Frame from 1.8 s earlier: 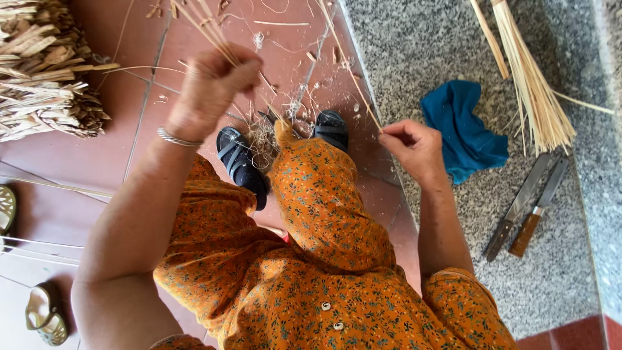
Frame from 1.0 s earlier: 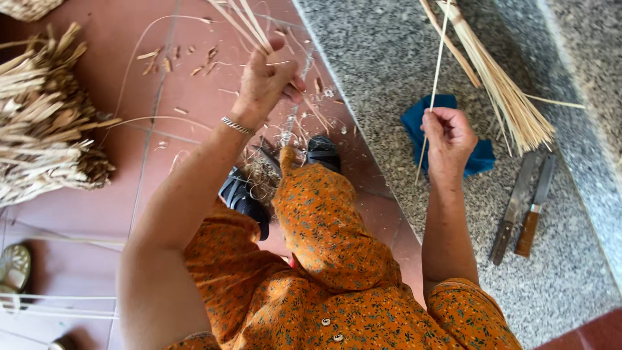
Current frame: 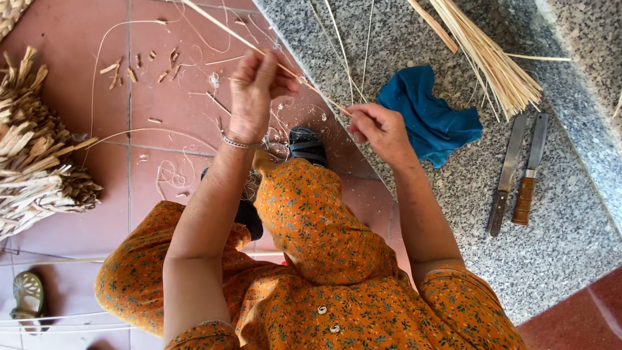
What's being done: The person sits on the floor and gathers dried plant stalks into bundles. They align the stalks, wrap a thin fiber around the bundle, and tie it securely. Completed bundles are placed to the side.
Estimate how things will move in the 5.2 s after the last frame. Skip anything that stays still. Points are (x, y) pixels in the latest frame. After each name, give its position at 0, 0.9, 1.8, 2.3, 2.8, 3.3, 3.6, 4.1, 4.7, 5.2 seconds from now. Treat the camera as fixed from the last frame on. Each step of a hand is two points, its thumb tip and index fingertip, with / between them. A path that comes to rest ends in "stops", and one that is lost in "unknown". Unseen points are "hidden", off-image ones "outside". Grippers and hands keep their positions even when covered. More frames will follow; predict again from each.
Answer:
single thin pale strip: (260, 52) (156, 49) (111, 59) (160, 55) (121, 99) (199, 38) hidden hidden hidden hidden
pale strip bundle with flat brown band: (478, 47) (475, 23) (317, 77) (307, 98) (302, 101) (294, 98) (287, 98) (283, 102) (284, 86) (279, 76)
left hand: (273, 55)/(282, 58) (254, 77)/(263, 74) (229, 71)/(232, 61) (224, 72)/(230, 62) (232, 75)/(238, 68) (253, 67)/(257, 73) (206, 36)/(217, 42) (233, 63)/(242, 70) (200, 29)/(212, 36) (224, 34)/(231, 48)
right hand: (355, 115)/(348, 112) (452, 13)/outside (354, 106)/(343, 111) (345, 122)/(333, 131) (342, 125)/(329, 134) (333, 121)/(320, 131) (325, 132)/(316, 132) (319, 124)/(313, 129) (319, 113)/(311, 119) (310, 101)/(302, 113)

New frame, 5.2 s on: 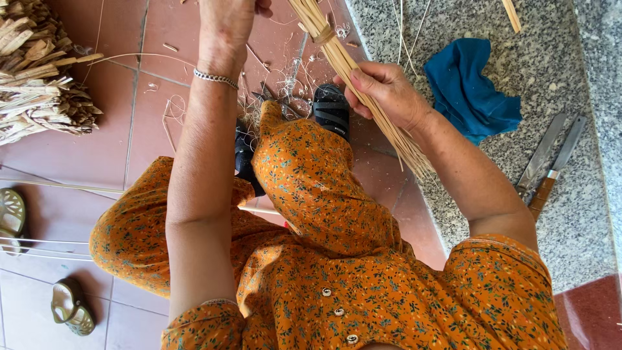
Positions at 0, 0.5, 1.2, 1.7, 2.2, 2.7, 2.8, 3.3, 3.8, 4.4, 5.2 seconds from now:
pale strip bundle with flat brown band: (328, 41) (320, 34) (306, 46) (339, 54) outside outside stops
pale strip bundle with knotted tie: hidden hidden hidden hidden outside outside outside outside outside outside (172, 22)
left hand: outside outside (292, 19)/(293, 27) outside outside outside outside outside outside outside (5, 45)/(9, 26)
right hand: (351, 73)/(337, 86) (347, 74)/(334, 79) (338, 77)/(328, 83) (357, 94)/(357, 92) (492, 5)/outside outside outside (486, 3)/(476, 10) (282, 9)/(293, 6) (257, 26)/(263, 5) (263, 48)/(266, 58)

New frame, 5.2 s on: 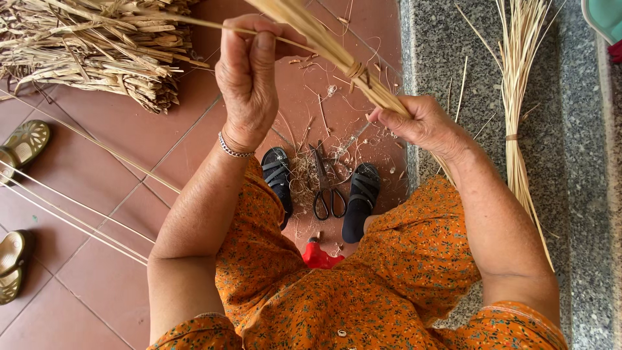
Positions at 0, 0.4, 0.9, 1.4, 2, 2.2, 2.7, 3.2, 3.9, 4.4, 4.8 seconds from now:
single thin pale strip: (224, 26) (249, 14) (245, 16) (260, 25) (266, 25) (270, 25) (271, 25) (279, 22) (252, 32) (247, 29) (258, 30)
pale strip bundle with knotted tie: (362, 76) (352, 77) (346, 80) (349, 70) (343, 71) (343, 70) (339, 72) stops
left hand: (268, 37)/(276, 29) (261, 21)/(271, 21) (252, 23)/(265, 24) (278, 34)/(283, 29) (290, 38)/(296, 40) (290, 36)/(298, 40) (289, 36)/(292, 39) (290, 28)/(291, 36) (276, 35)/(280, 39) (272, 36)/(272, 32) (284, 43)/(285, 42)
right hand: (381, 115)/(374, 121) (371, 119)/(366, 125) (368, 121)/(363, 124) (368, 115)/(370, 117) (366, 117)/(367, 118) (365, 115)/(366, 117) (364, 116)/(364, 121) (360, 116)/(364, 125) (362, 110)/(364, 129) (364, 113)/(367, 133) (362, 115)/(367, 132)

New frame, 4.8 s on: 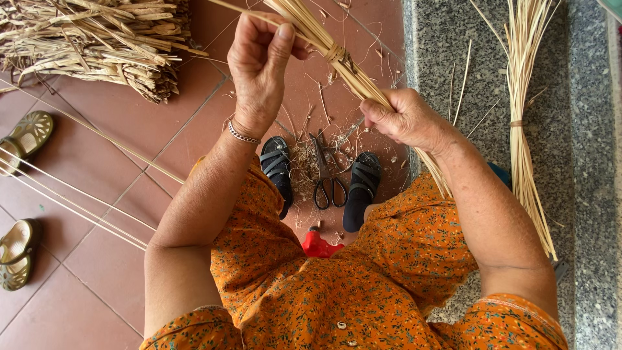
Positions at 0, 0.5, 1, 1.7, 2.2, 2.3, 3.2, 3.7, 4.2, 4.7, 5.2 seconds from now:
single thin pale strip: (258, 17) (267, 16) (283, 21) (243, 44) (274, 10) (275, 8) hidden hidden hidden hidden hidden
left hand: (285, 30)/(286, 30) (285, 26)/(290, 28) (263, 9)/(277, 14) (294, 39)/(293, 26) (284, 18)/(286, 13) (285, 15)/(287, 15) (275, 11)/(281, 1) (301, 25)/(305, 28) outside outside (292, 27)/(292, 38)
right hand: (366, 107)/(370, 124) (372, 106)/(378, 127) (373, 105)/(373, 129) (380, 103)/(377, 130) (374, 105)/(375, 131) (374, 104)/(375, 130) (358, 91)/(354, 92) (362, 87)/(353, 100) (362, 94)/(346, 80) (365, 93)/(352, 84) (367, 92)/(355, 78)

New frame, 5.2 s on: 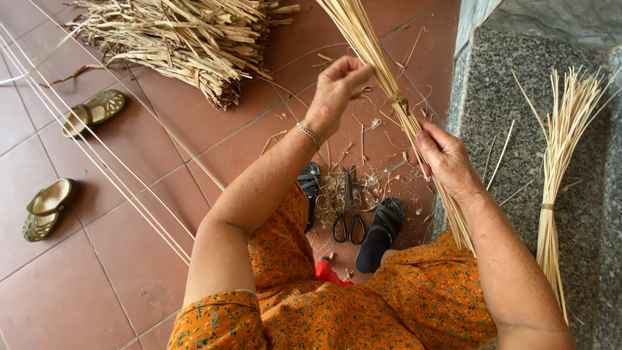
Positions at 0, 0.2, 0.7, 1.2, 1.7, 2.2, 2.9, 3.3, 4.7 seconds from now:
pale strip bundle with knotted tie: (399, 103) (399, 101) (397, 103) (399, 103) (408, 103) (391, 95) (394, 96) (416, 93) (411, 86)
left hand: (368, 67)/(365, 76) (366, 63)/(365, 72) (356, 55)/(352, 66) (376, 79)/(369, 83) (381, 69)/(376, 71) (377, 68)/(383, 74) (377, 70)/(384, 65) (388, 77)/(394, 79) (404, 94)/(398, 94)
right hand: (420, 136)/(411, 122) (419, 135)/(410, 121) (417, 136)/(409, 122) (417, 133)/(409, 118) (418, 129)/(410, 113) (407, 139)/(424, 110) (405, 145)/(435, 106) (433, 115)/(443, 118) (413, 122)/(418, 115)

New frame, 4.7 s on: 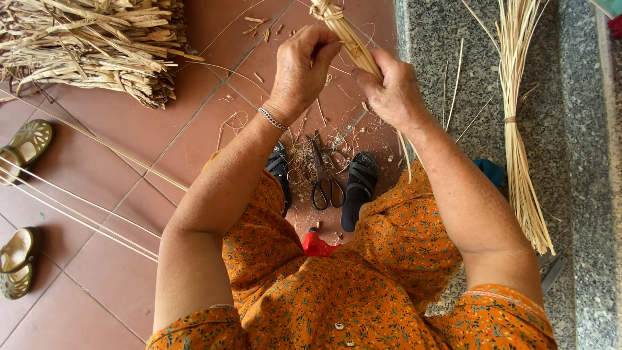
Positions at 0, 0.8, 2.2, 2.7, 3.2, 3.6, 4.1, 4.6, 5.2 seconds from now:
small bunch of loose thin strips: (454, 87) (454, 87) (477, 111) (504, 118) (486, 89) (486, 89) (486, 89) hidden hidden
pale strip bundle with knotted tie: (345, 34) (554, 118) (560, 158) (560, 158) (560, 158) (560, 158) (560, 158) hidden hidden
large sheaf of dried stalks: (89, 44) (89, 44) (89, 44) (89, 44) (89, 44) (89, 44) (89, 44) (89, 55) (82, 64)
left hand: (338, 44)/(332, 46) (301, 51)/(300, 54) (296, 96)/(295, 92) (290, 89)/(285, 89) (255, 69)/(246, 85) (204, 87)/(201, 91) (154, 94)/(139, 107) (134, 93)/(106, 121) (164, 113)/(130, 135)
right hand: (357, 73)/(361, 64) (546, 129)/(557, 121) (464, 141)/(466, 143) (463, 144)/(466, 146) (447, 155)/(448, 154) (429, 124)/(430, 120) (334, 119)/(334, 111) (175, 47)/(172, 5) (158, 72)/(155, 32)

